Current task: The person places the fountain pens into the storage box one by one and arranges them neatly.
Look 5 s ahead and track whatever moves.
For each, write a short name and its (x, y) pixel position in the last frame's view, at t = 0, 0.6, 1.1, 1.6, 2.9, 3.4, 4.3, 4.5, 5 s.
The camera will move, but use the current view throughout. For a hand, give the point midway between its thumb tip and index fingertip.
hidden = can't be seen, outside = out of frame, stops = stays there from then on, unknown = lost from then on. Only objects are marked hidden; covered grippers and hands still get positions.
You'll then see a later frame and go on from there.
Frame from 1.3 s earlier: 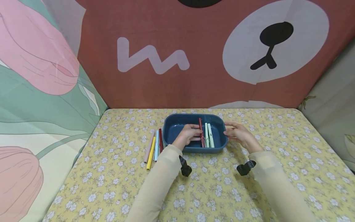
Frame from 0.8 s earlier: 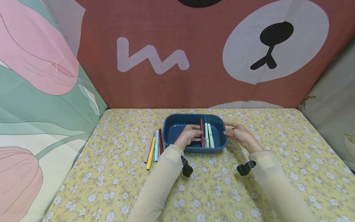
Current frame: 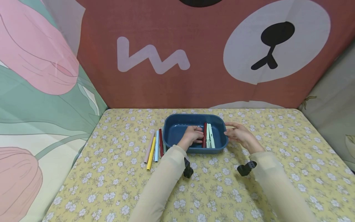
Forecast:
left hand: (205, 133) (207, 135) (207, 135) (205, 130) (188, 121) (170, 120) (146, 136) (146, 139) (147, 143)

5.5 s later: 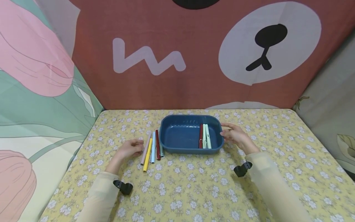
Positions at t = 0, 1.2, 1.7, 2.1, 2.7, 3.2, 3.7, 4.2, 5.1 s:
pale pink fountain pen: (146, 148) (145, 149) (144, 148) (142, 145) (145, 140) (147, 138) (149, 136) (152, 133) (174, 128)
left hand: (145, 145) (148, 146) (146, 145) (144, 141) (146, 136) (148, 134) (150, 132) (155, 128) (175, 126)

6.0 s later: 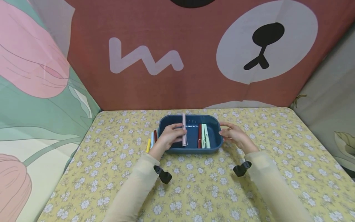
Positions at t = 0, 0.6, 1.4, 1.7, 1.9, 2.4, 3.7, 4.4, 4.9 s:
pale pink fountain pen: (184, 129) (189, 130) (193, 132) (194, 133) (195, 134) stops
left hand: (186, 127) (191, 128) (195, 130) (196, 132) (197, 133) (197, 136) (198, 137) (197, 137) (196, 130)

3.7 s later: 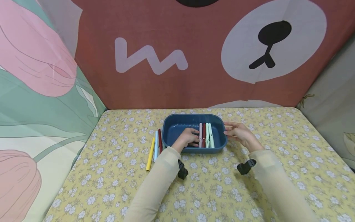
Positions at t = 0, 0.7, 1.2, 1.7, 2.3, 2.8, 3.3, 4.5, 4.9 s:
left hand: (202, 136) (202, 136) (200, 129) (199, 124) (194, 122) (184, 122) (172, 124) (152, 136) (151, 140)

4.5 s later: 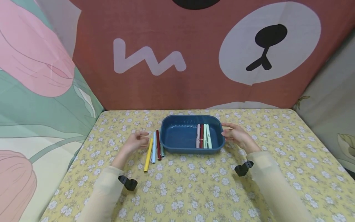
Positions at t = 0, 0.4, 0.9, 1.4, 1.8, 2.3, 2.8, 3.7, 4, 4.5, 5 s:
yellow fountain pen: (149, 155) (149, 155) (149, 155) (150, 154) (150, 154) (150, 153) (150, 144) (152, 137) (159, 134) (169, 129) (175, 128)
left hand: (150, 137) (149, 141) (152, 145) (153, 146) (153, 147) (152, 146) (150, 136) (155, 128) (161, 125) (172, 122) (179, 122)

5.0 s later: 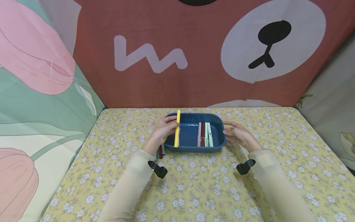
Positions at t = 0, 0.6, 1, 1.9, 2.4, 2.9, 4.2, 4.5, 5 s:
yellow fountain pen: (177, 128) (181, 127) (183, 125) (191, 130) (193, 131) (193, 133) (196, 135) stops
left hand: (180, 120) (183, 119) (186, 117) (193, 124) (194, 126) (195, 129) (198, 135) stops

